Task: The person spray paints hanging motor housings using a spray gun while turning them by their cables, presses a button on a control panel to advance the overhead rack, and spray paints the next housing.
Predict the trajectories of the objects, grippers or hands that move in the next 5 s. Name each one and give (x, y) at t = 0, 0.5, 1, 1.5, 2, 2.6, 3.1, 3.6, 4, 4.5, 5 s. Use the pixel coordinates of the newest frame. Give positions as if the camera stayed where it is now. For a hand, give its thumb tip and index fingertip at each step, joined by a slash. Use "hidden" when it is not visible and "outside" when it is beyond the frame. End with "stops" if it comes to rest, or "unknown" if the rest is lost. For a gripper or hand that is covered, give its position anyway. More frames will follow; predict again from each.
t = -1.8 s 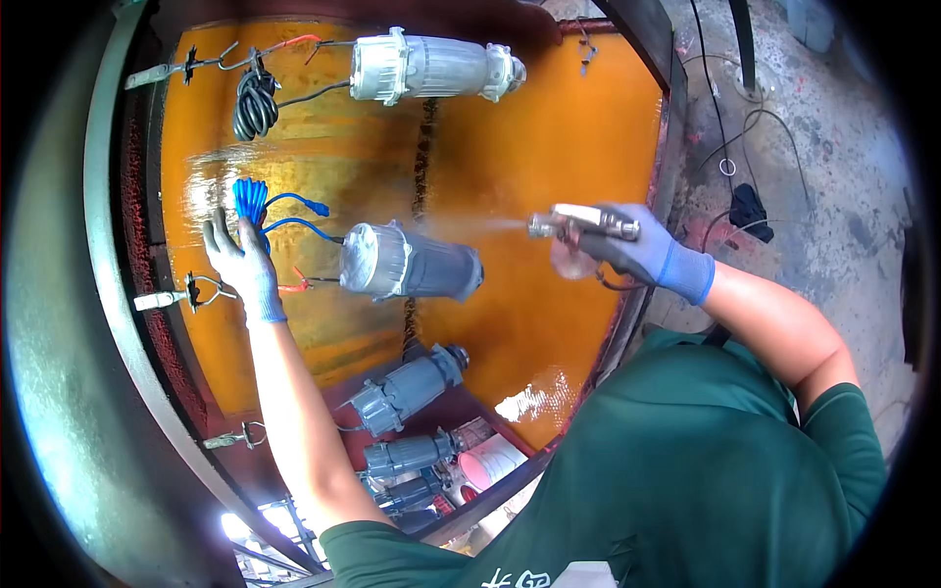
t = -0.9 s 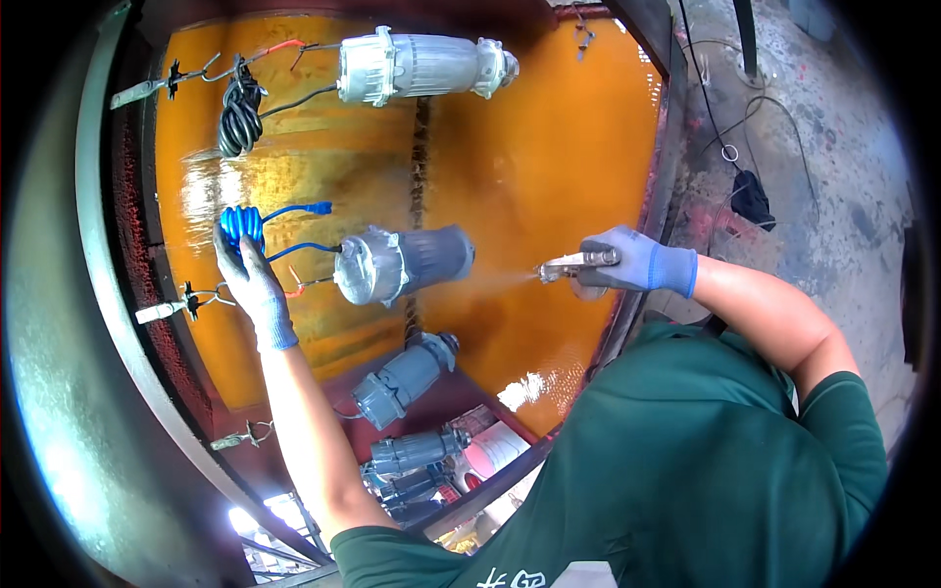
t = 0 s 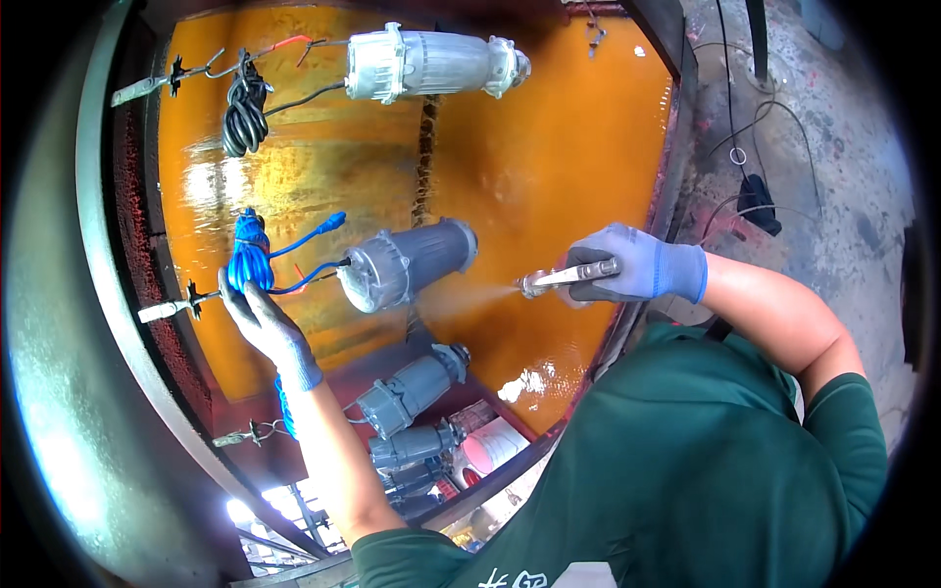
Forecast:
metal spray gun: (568, 276) (587, 257) (585, 271) (555, 245) (572, 239) (531, 283) (401, 183) (393, 194) (391, 139) (409, 143) (382, 164)
motor housing with blue cable: (407, 263) (415, 248) (407, 253) (407, 233) (407, 225) (372, 240) (315, 291) (306, 295) (256, 305) (334, 278) (324, 308)
left hand: (242, 283)/(224, 269) (241, 298)/(226, 282) (243, 316)/(230, 300) (249, 359)/(247, 335) (265, 369)/(261, 356) (271, 357)/(265, 350) (238, 289)/(210, 270) (265, 310)/(251, 288) (279, 357)/(268, 345) (323, 377)/(311, 379) (602, 400)/(605, 400)
right hand: (574, 288)/(583, 275) (593, 272)/(602, 257) (593, 285)/(593, 266) (565, 270)/(570, 251) (580, 255)/(586, 240) (552, 297)/(551, 273) (410, 207)/(429, 182) (403, 211)/(420, 185) (401, 153)/(412, 145) (425, 156)/(440, 136) (400, 170)/(400, 150)

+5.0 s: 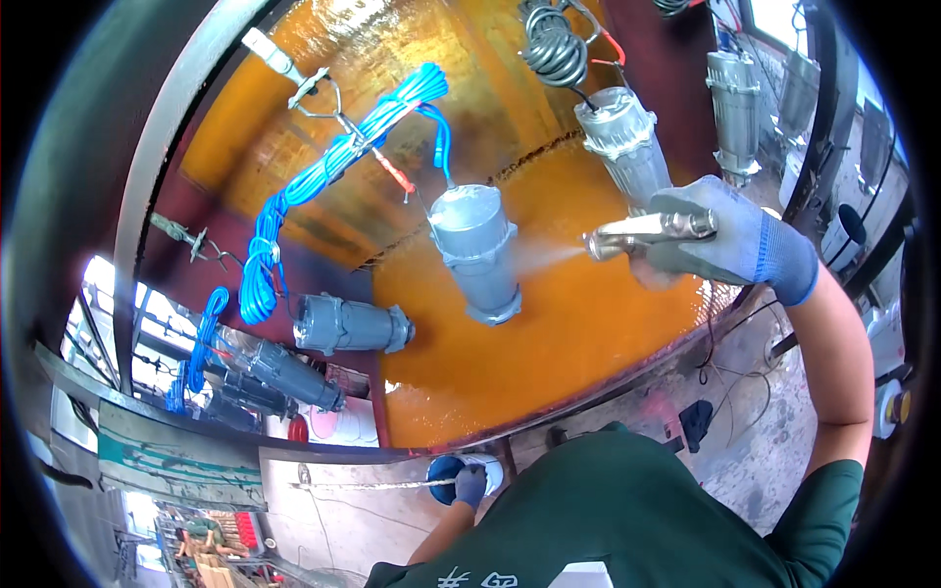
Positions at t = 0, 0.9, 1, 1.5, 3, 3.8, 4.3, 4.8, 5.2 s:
metal spray gun: (644, 232) (609, 158) (612, 233) (614, 328) (570, 267) (523, 282) (474, 203) (485, 307) (510, 329)
motor housing with blue cable: (476, 253) (476, 253) (476, 253) (476, 253) (401, 272) (429, 267) (394, 289) (392, 284) (413, 277)
left hand: (481, 468)/(481, 470) (496, 490)/(495, 495) (494, 494)/(491, 499) (485, 477)/(483, 478) (332, 211)/(328, 186) (337, 253)/(334, 233) (332, 257)/(341, 238) (328, 252)/(338, 236) (311, 240)/(322, 231)
right hand: (657, 256)/(660, 240) (618, 186)/(617, 183) (630, 254)/(630, 244) (623, 349)/(623, 328) (576, 295)/(585, 287) (539, 318)/(557, 288) (478, 243)/(505, 212) (493, 330)/(518, 315) (521, 351)/(529, 325)

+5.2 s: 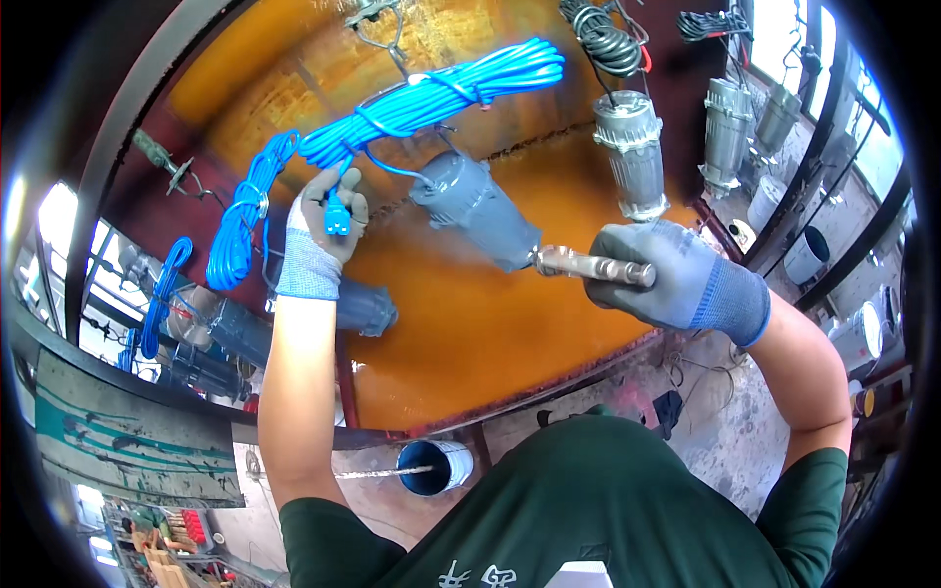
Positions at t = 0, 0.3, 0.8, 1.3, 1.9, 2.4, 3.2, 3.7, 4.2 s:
metal spray gun: (591, 266) (647, 192) (630, 135) (561, 74) (666, 251) (668, 226) (636, 117) (598, 148) (587, 100)
motor housing with blue cable: (476, 210) (490, 212) (488, 196) (488, 196) (513, 203) (490, 184) (496, 212) (482, 208) (471, 206)
left hand: (330, 171)/(343, 165) (303, 169)/(313, 163) (343, 248)/(352, 238) (454, 430)/(457, 432) (498, 126)/(481, 68) (377, 167)/(365, 143) (314, 167)/(308, 162) (316, 172)/(311, 167) (302, 156)/(300, 143)
right hand: (602, 287)/(610, 263) (646, 221)/(649, 218) (632, 162)/(621, 148) (570, 108)/(591, 124) (678, 267)/(688, 273) (682, 242)/(684, 240) (659, 161)/(641, 118) (613, 169)/(627, 154) (587, 117)/(591, 104)

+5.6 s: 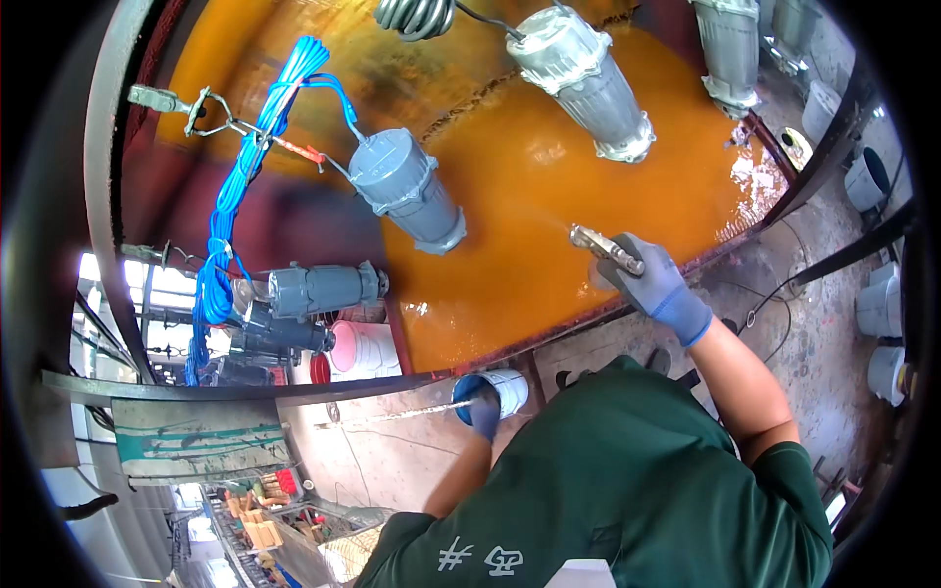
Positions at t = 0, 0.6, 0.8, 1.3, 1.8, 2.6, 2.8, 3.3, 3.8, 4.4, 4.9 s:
metal spray gun: (604, 250) (684, 328) (747, 366) (718, 439) (703, 430) (725, 344) (743, 308) (736, 281) (774, 228) (745, 233) (708, 259)
motor housing with black cable: (582, 82) (582, 82) (582, 82) (582, 82) (582, 82) (582, 82) (582, 82) (582, 82) (607, 87) (614, 92) (633, 87)
left hand: (486, 392)/(482, 393) (530, 424)/(532, 425) (535, 413)/(534, 413) (517, 436)/(516, 438) (515, 426)/(515, 428) (506, 416)/(504, 420) (522, 382)/(520, 379) (515, 120)/(490, 69) (459, 77)/(441, 35) outside outside
right hand: (608, 269)/(616, 262) (679, 343)/(682, 328) (721, 386)/(730, 368) (709, 444)/(714, 442) (688, 441)/(696, 434) (717, 360)/(728, 346) (731, 322)/(741, 312) (739, 295)/(746, 290) (766, 254)/(772, 250) (737, 259)/(746, 253) (715, 268)/(722, 257)

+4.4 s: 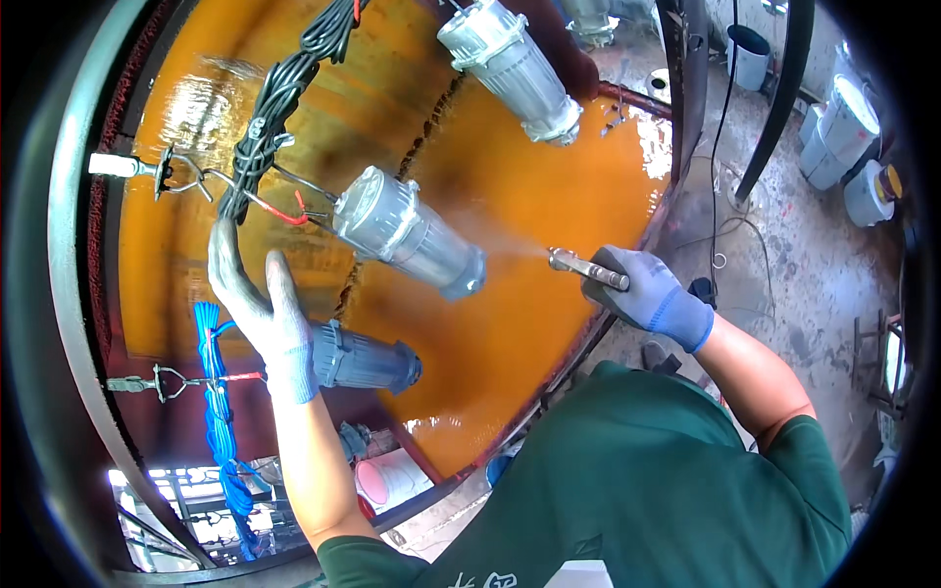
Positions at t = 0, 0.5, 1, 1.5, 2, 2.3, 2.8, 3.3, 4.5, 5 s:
metal spray gun: (587, 269) (562, 320) (560, 261) (573, 273) (576, 273) (567, 265) (584, 248) (558, 263) (594, 267) (601, 235)
left hand: (272, 253)/(224, 222) (251, 257)/(202, 217) (238, 305)/(209, 283) (249, 281)/(197, 267) (247, 235)/(218, 216) (238, 270)/(219, 250) (237, 297)/(219, 276) (234, 302)/(219, 279) (225, 311)/(215, 293) (222, 319)/(214, 300)
right hand: (590, 299)/(600, 284) (573, 323)/(578, 305) (564, 283)/(575, 270) (581, 274)/(587, 267) (590, 296)/(596, 283) (575, 273)/(579, 265) (592, 275)/(597, 266) (572, 276)/(577, 256) (600, 289)/(604, 282) (603, 255)/(603, 250)

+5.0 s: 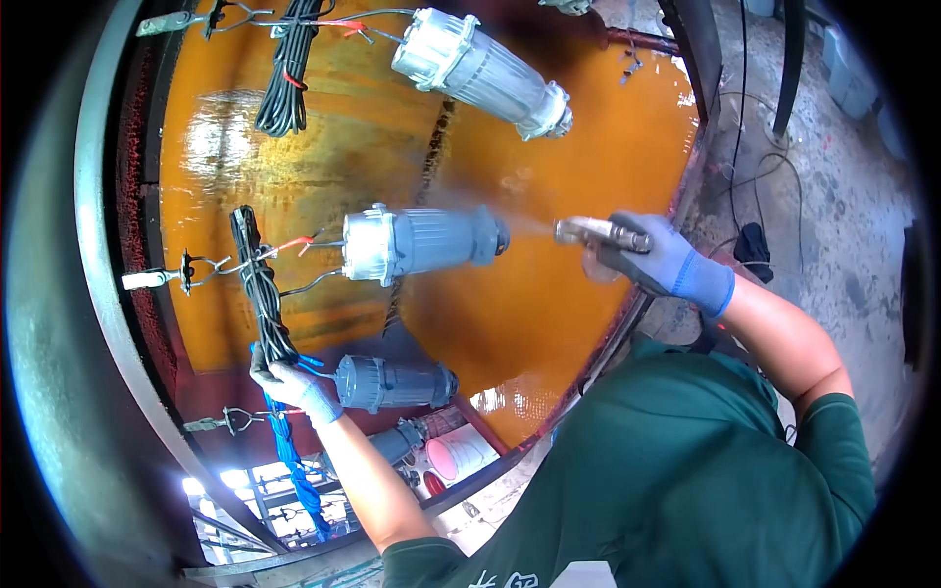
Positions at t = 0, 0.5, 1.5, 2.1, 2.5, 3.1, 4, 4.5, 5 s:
metal spray gun: (600, 237) (566, 275) (599, 257) (610, 265) (614, 262) (594, 255) (625, 266) (615, 255) (610, 246)
motor housing with black cable: (423, 241) (430, 243) (424, 245) (427, 251) (428, 263) (426, 266) (429, 271) (419, 265) (424, 265)
left hand: (269, 363)/(259, 347) (268, 350)/(263, 341) (266, 334)/(260, 335) (263, 331)/(258, 329) (266, 327)/(259, 319) (264, 243)/(235, 228) (261, 211)/(238, 200) (262, 227)/(238, 218) (256, 249)/(231, 238)
right hand: (602, 261)/(605, 252) (574, 291)/(579, 278) (604, 277)/(604, 265) (613, 267)/(611, 263) (617, 263)/(605, 257) (603, 271)/(606, 260) (634, 284)/(639, 273) (625, 277)/(628, 263) (621, 261)/(625, 249)

